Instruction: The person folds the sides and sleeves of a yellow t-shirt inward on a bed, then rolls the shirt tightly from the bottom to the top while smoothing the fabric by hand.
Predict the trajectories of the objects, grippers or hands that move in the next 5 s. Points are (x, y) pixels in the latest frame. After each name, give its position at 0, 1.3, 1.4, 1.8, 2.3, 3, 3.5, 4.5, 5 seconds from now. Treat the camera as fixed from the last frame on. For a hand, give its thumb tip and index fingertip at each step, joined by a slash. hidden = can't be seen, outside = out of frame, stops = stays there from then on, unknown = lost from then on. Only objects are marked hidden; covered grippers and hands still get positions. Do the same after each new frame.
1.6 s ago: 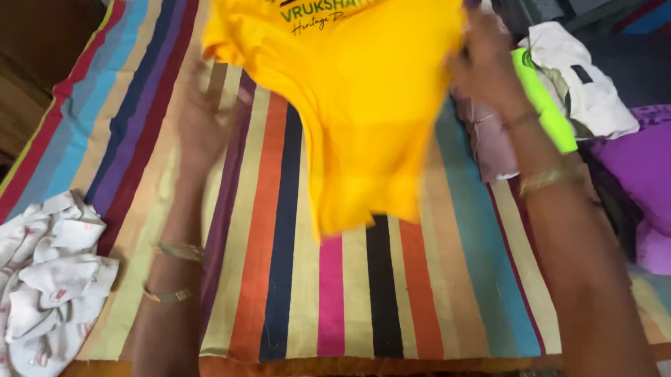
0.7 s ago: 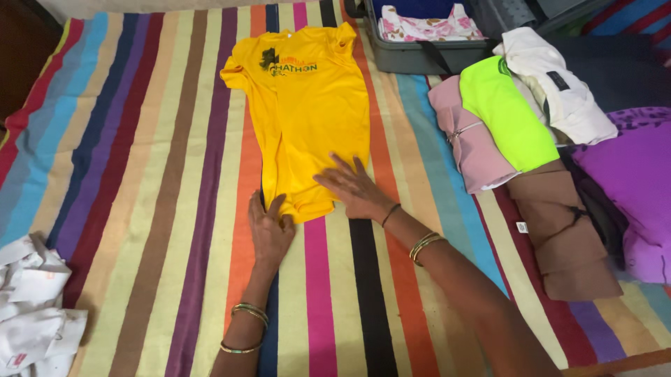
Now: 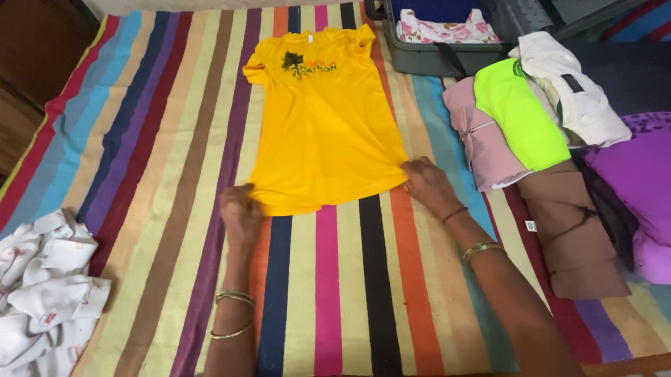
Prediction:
yellow printed t-shirt: (323, 120) (330, 136) (335, 148) (354, 224) stops
left hand: (249, 201)/(252, 187) (240, 231)/(227, 219) (241, 255)/(230, 237) outside/(246, 366) (284, 335)/(281, 308) (271, 182)/(251, 162) (232, 157)/(204, 147) (223, 137)/(197, 130) (344, 184)/(329, 160)
right hand: (404, 182)/(401, 167) (451, 200)/(450, 190) (467, 219)/(465, 208) (512, 313)/(508, 299) (487, 297)/(484, 266) (375, 171)/(378, 155) (371, 168)/(372, 152) (369, 167)/(370, 152) (402, 161)/(410, 146)

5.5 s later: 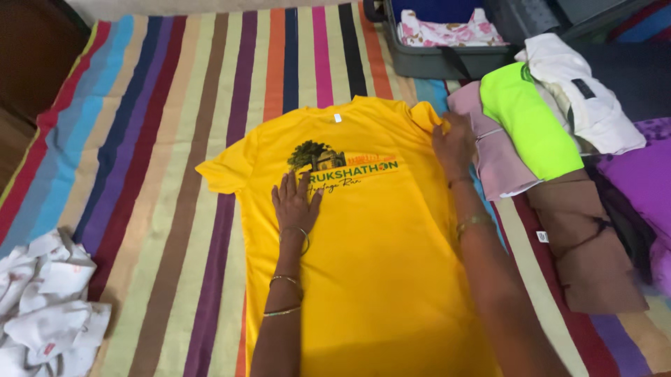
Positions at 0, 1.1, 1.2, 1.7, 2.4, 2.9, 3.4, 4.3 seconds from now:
left hand: (320, 192)/(305, 173) (315, 191)/(303, 174) (316, 191)/(304, 173) (317, 189)/(306, 172) (317, 195)/(307, 177) (357, 213)/(343, 188) (285, 198)/(254, 182) (266, 206)/(240, 193)
right hand: (439, 129)/(447, 114) (381, 167)/(388, 143) (406, 153)/(418, 132) (367, 192)/(377, 168) (423, 180)/(439, 162) (422, 178)/(437, 159) (422, 180)/(436, 161) (367, 205)/(385, 176)

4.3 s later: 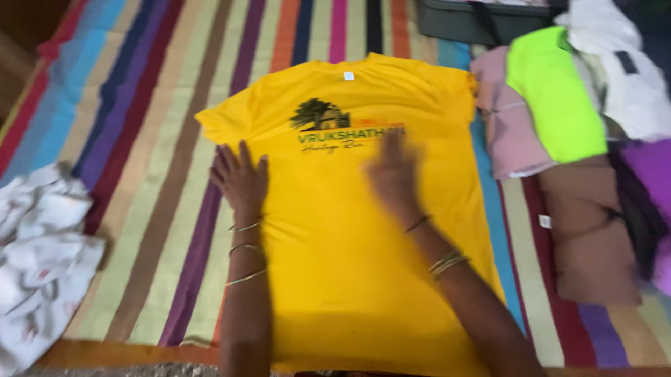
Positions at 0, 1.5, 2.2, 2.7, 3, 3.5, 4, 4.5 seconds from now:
left hand: (266, 159)/(241, 142) (286, 130)/(266, 110) (327, 105)/(311, 83) (342, 110)/(316, 85) (366, 132)/(340, 108) (360, 132)/(343, 112) stops
right hand: (368, 168)/(391, 139) (439, 144)/(457, 126) (434, 143)/(453, 123) (434, 141)/(453, 121) (409, 143)/(423, 119) (420, 111)/(422, 90) (425, 85)/(434, 64) (388, 90)/(387, 69)

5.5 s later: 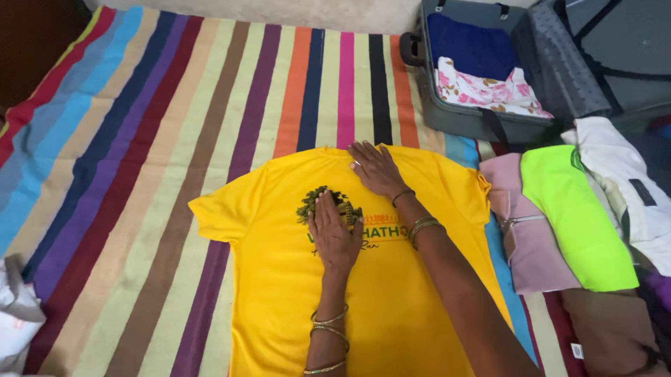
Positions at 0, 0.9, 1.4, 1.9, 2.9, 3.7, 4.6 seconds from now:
left hand: (362, 217)/(329, 192) (304, 207)/(286, 199) (294, 209)/(283, 199) (291, 210)/(284, 198) (292, 212)/(289, 199) (292, 215)/(292, 202) (445, 295)/(436, 258)
right hand: (351, 167)/(349, 147) (292, 187)/(284, 167) (283, 189)/(280, 162) (440, 232)/(452, 208) (465, 277)/(486, 254) (460, 294)/(485, 270) (466, 289)/(487, 266)

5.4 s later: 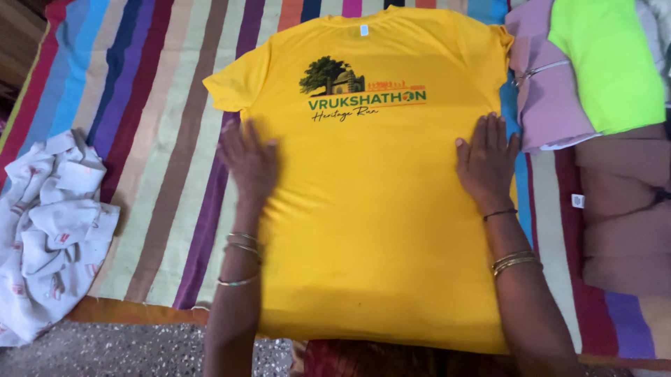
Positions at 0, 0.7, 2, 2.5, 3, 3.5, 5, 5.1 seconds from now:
left hand: (278, 143)/(255, 120) (279, 144)/(258, 121) (271, 148)/(254, 130) (273, 148)/(256, 128) (373, 255)/(377, 211) (226, 200)/(190, 180) (252, 195)/(232, 167) (231, 194)/(210, 174)
right hand: (461, 141)/(485, 118) (460, 145)/(480, 122) (389, 181)/(397, 152) (415, 251)/(420, 213) (464, 218)/(480, 187) (467, 216)/(481, 189) (436, 239)/(445, 211) (436, 238)/(445, 210)

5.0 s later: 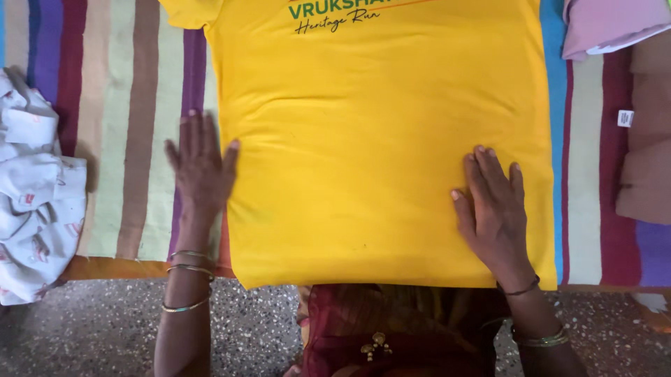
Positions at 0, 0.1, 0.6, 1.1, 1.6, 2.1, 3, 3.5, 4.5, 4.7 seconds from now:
yellow printed t-shirt: (377, 86) (377, 86) (377, 86) (377, 86) (374, 108) (361, 95) (352, 87) (344, 89) (344, 85) (351, 91)
left hand: (239, 143)/(209, 110) (214, 144)/(185, 120) (224, 183)/(218, 170) (230, 186)/(225, 173) (238, 193)/(233, 177) (366, 236)/(362, 204) (399, 228)/(409, 210) (405, 244)/(415, 230) (405, 265)/(412, 256) (413, 268)/(413, 242)
right hand: (456, 191)/(469, 158) (456, 191)/(470, 157) (490, 185)/(509, 154) (535, 188)/(577, 154) (445, 196)/(447, 154) (418, 242)/(403, 201) outside outside (498, 127)/(495, 112) (496, 149)/(492, 131)

